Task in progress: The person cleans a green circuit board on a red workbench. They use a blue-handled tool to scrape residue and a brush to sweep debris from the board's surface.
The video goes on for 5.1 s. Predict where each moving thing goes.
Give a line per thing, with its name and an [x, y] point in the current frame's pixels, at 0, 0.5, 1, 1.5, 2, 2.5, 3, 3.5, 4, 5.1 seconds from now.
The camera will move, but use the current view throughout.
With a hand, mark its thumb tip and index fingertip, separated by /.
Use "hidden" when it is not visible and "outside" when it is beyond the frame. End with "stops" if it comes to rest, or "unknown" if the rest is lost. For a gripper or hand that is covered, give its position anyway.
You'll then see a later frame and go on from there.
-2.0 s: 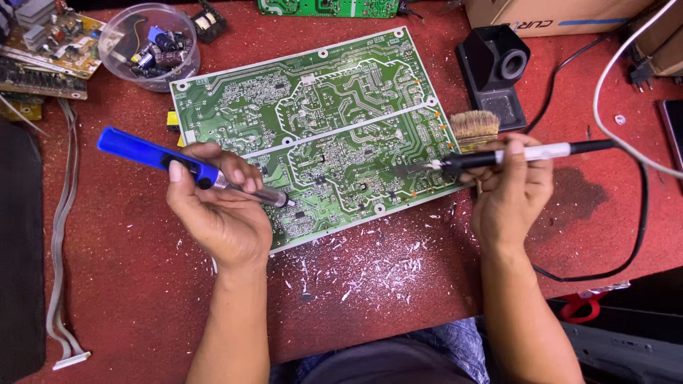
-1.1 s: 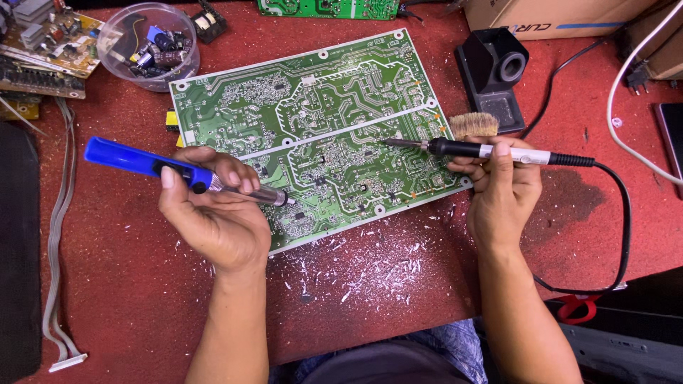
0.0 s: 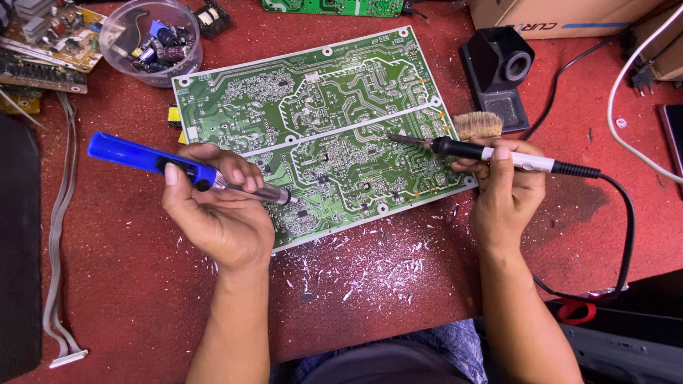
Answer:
blue desoldering pump: [197, 174] [196, 174] [205, 173] [254, 121] [313, 73] [336, 78] [334, 79] [337, 78] [340, 78] [270, 91]
soldering iron: [491, 155] [492, 155] [487, 146] [478, 114] [487, 130] [486, 144] [480, 157] [486, 144] [486, 149] [504, 134]
left hand: [170, 173]/[211, 157] [170, 173]/[210, 157] [178, 172]/[218, 156] [256, 117]/[255, 90] [316, 65]/[312, 35] [346, 72]/[337, 52] [341, 76]/[338, 52] [344, 76]/[343, 50] [346, 77]/[346, 52] [197, 160]/[291, 114]
right hand: [505, 150]/[502, 147] [503, 150]/[501, 147] [478, 138]/[483, 138] [446, 113]/[461, 109] [460, 115]/[477, 128] [463, 123]/[475, 134] [453, 136]/[472, 147] [464, 127]/[478, 144] [468, 124]/[479, 152] [493, 113]/[496, 136]

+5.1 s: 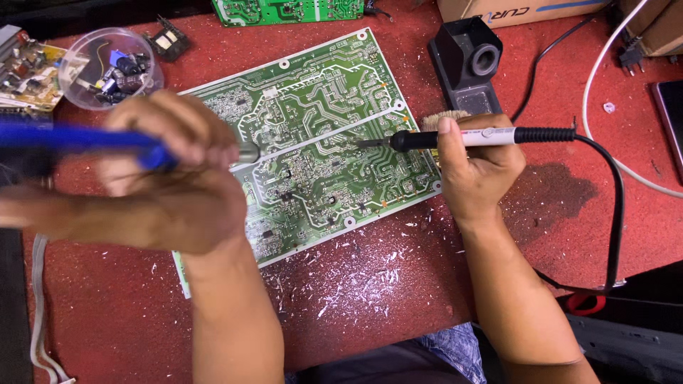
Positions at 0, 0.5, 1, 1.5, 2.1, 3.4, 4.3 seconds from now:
blue desoldering pump: [144, 147] [123, 148] [219, 100] [270, 102] [274, 102] stops
soldering iron: [461, 139] [458, 134] [458, 138] [458, 140] [458, 141] [457, 140] [442, 124]
left hand: [39, 242]/[187, 161] [47, 146]/[69, 86] [190, 90]/[228, 62] [252, 92]/[273, 69] [255, 92]/[279, 74] [257, 93]/[280, 74] [261, 92]/[287, 74]
right hand: [448, 118]/[453, 141] [445, 113]/[451, 133] [447, 117]/[448, 137] [447, 120]/[452, 134] [450, 121]/[451, 137] [442, 121]/[448, 135] [406, 118]/[416, 123]

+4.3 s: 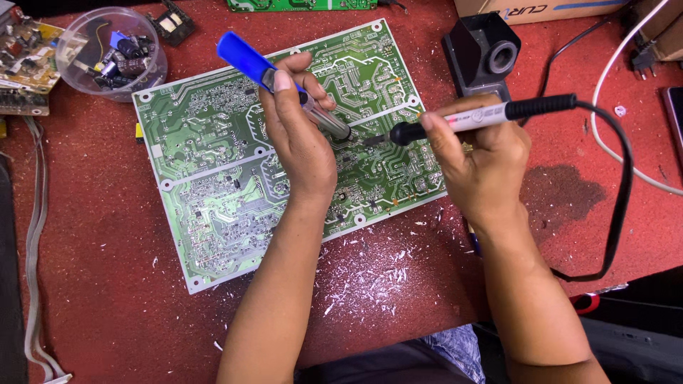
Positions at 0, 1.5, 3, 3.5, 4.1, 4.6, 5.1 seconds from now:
blue desoldering pump: [292, 92] [294, 89] [184, 107] [173, 100] [250, 84] [291, 88] [317, 92]
soldering iron: [464, 122] [468, 124] [486, 114] [505, 105] [505, 99] [531, 94] [542, 99]
left hand: [279, 80]/[305, 63] [295, 77]/[305, 57] [101, 88]/[203, 83] [111, 86]/[154, 34] [218, 72]/[257, 46] [266, 70]/[296, 60] [298, 74]/[325, 68]
right hand: [427, 114]/[436, 120] [436, 118]/[443, 126] [473, 99]/[474, 115] [509, 87]/[497, 98] [511, 78]/[501, 96] [542, 71]/[526, 96] [559, 70]/[538, 100]

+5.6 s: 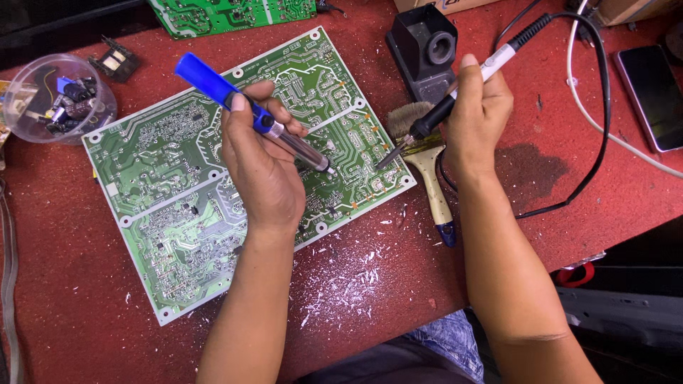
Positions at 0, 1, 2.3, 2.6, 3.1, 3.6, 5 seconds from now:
blue desoldering pump: [260, 117] [245, 115] [172, 112] [170, 112] [171, 112] [163, 112] [163, 112]
soldering iron: [466, 87] [465, 89] [427, 98] [450, 89] [426, 100] [419, 100] [417, 91]
left hand: [236, 104]/[267, 92] [218, 101]/[254, 88] [133, 101]/[176, 80] [131, 101]/[175, 80] [131, 101]/[177, 79] [121, 103]/[165, 79] [124, 100]/[168, 80]
right hand: [472, 60]/[460, 90] [471, 59]/[458, 88] [429, 73]/[423, 100] [455, 62]/[447, 94] [426, 74]/[421, 99] [421, 73]/[413, 97] [419, 72]/[416, 88]

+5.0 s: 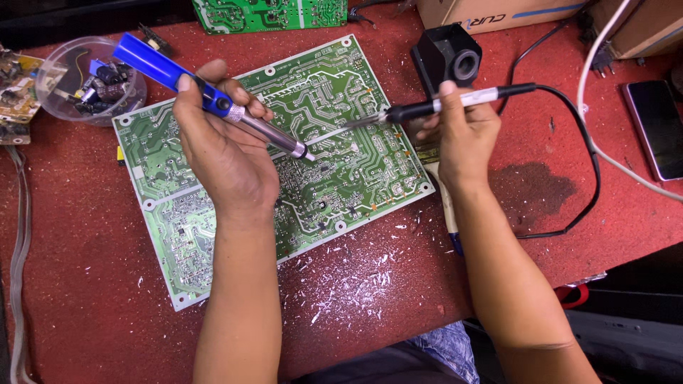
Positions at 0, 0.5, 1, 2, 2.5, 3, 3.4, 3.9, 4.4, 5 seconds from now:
blue desoldering pump: [215, 99] [227, 101] [228, 101] [86, 188] [61, 239] [92, 228] [88, 230] [95, 228] stops
soldering iron: [443, 103] [475, 91] [470, 92] [465, 103] [452, 138] [432, 115] [398, 136] [515, 108] [534, 94] [491, 100]
left hand: [184, 85]/[222, 70] [196, 86]/[232, 70] [198, 87]/[232, 73] [18, 192]/[61, 155] [5, 254]/[25, 222] [40, 234]/[61, 211] [36, 236]/[59, 212] [43, 234]/[57, 213] [44, 232]/[60, 212] [49, 228]/[59, 217]
right hand: [447, 86]/[443, 100] [481, 74]/[473, 85] [474, 75]/[466, 85] [465, 86]/[463, 101] [446, 118]/[448, 130] [433, 100]/[435, 107] [394, 127]/[394, 128] [518, 82]/[517, 76] [537, 70]/[533, 73] [437, 180]/[456, 182]

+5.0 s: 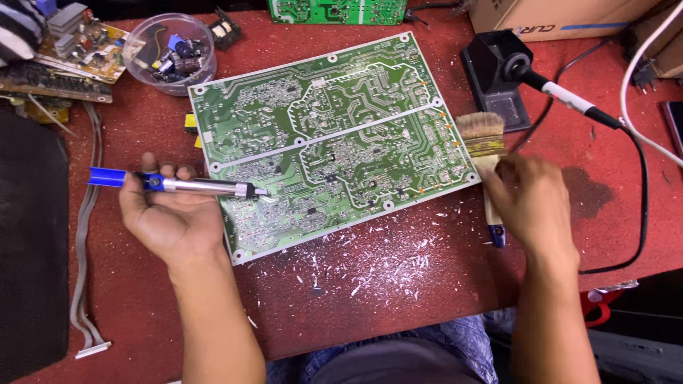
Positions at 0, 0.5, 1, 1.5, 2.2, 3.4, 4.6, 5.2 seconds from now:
blue desoldering pump: [172, 185] [176, 185] [114, 201] [90, 209] [94, 206] [104, 206] stops
paintbrush with blue-tipped handle: [486, 165] [510, 162] [526, 130] [280, 224] [325, 195] [319, 188] [431, 141] [394, 120]
left hand: [132, 177]/[140, 169] [132, 180]/[148, 163] [70, 210]/[80, 182] [55, 217]/[56, 187] [62, 215]/[63, 185] [70, 216]/[71, 184] [75, 212]/[72, 182] [79, 215]/[72, 184]
right hand: [483, 172]/[501, 176] [537, 217]/[555, 193] [529, 120]/[538, 115] [285, 260]/[281, 236] [326, 205]/[324, 191] [325, 211]/[325, 198] [447, 124]/[452, 89] [404, 102]/[410, 83]

